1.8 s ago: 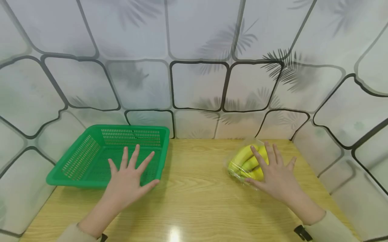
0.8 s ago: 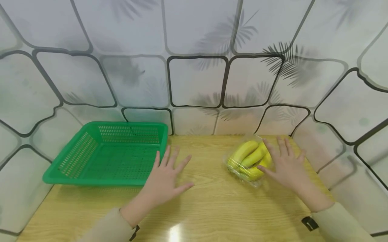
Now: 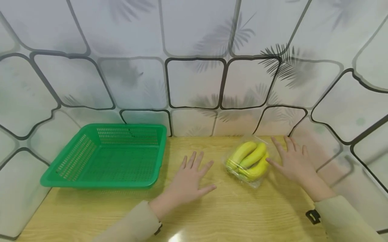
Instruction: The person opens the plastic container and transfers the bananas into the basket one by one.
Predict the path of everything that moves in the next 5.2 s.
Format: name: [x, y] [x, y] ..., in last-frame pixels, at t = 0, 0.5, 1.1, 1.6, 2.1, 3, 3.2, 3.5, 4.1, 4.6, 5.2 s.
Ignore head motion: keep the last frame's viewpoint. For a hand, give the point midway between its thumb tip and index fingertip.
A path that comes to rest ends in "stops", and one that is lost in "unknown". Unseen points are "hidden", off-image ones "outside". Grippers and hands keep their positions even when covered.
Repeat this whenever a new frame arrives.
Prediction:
clear plastic banana container: [247, 161] [247, 161] [247, 161] [247, 161] [246, 160] [240, 163] [238, 163] [234, 163] [226, 164] [222, 165] [218, 169]
left hand: [215, 172] [225, 172] [232, 170] [235, 170] [234, 170] [226, 166] [223, 165] [218, 162] [210, 161] [204, 164] [199, 167]
right hand: [268, 146] [269, 144] [267, 144] [263, 145] [261, 146] [255, 152] [253, 154] [250, 158] [244, 164] [239, 169] [236, 175]

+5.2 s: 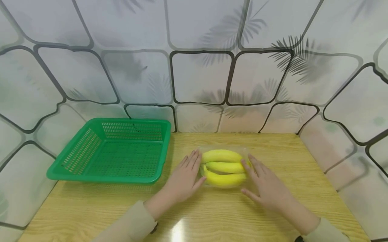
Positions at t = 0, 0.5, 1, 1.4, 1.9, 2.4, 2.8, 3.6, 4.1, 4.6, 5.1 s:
clear plastic banana container: [223, 167] [220, 171] [217, 174] [216, 176] stops
left hand: [204, 165] [200, 170] [197, 174] [195, 176] [194, 178] unknown
right hand: [241, 174] [238, 179] [235, 183] [234, 185] [232, 187] [232, 188] [232, 188] [232, 188] [232, 187] [233, 187] [228, 186]

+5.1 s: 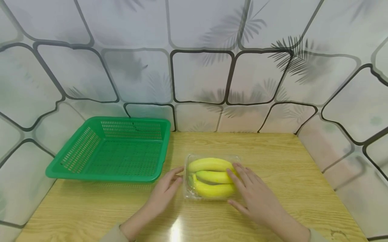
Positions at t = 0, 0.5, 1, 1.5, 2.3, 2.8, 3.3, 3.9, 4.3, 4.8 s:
left hand: [183, 172] [179, 175] [179, 178] [181, 181] [183, 186] [184, 189] stops
right hand: [227, 185] [220, 185] [209, 189] [198, 194] [190, 188] [186, 189] stops

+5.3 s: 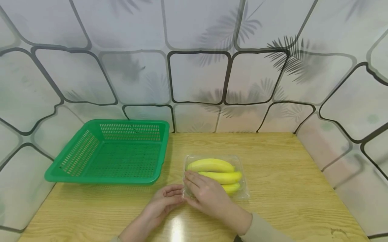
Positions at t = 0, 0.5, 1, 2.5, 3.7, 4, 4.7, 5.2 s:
left hand: [184, 192] [184, 191] [184, 191] [204, 209] [225, 210] [228, 208] [235, 201] [237, 200]
right hand: [182, 189] [182, 188] [184, 186] [207, 182] [239, 177] [242, 177] [245, 178] [242, 181]

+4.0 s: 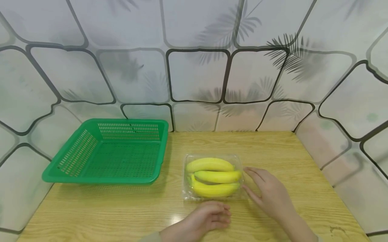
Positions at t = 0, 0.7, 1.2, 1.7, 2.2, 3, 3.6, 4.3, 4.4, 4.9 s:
left hand: [228, 208] [235, 200] [237, 199] [241, 198] [242, 200] [244, 199] stops
right hand: [242, 176] [244, 177] [242, 180] [241, 181] [243, 184] stops

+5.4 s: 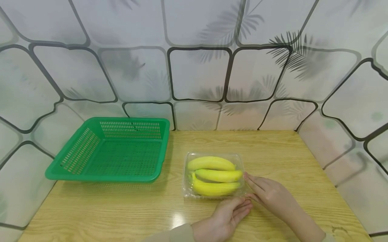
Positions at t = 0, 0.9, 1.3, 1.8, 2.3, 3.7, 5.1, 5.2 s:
right hand: [246, 185] [245, 185] [242, 186] [242, 186] [242, 185] [243, 178] [244, 142] [244, 140]

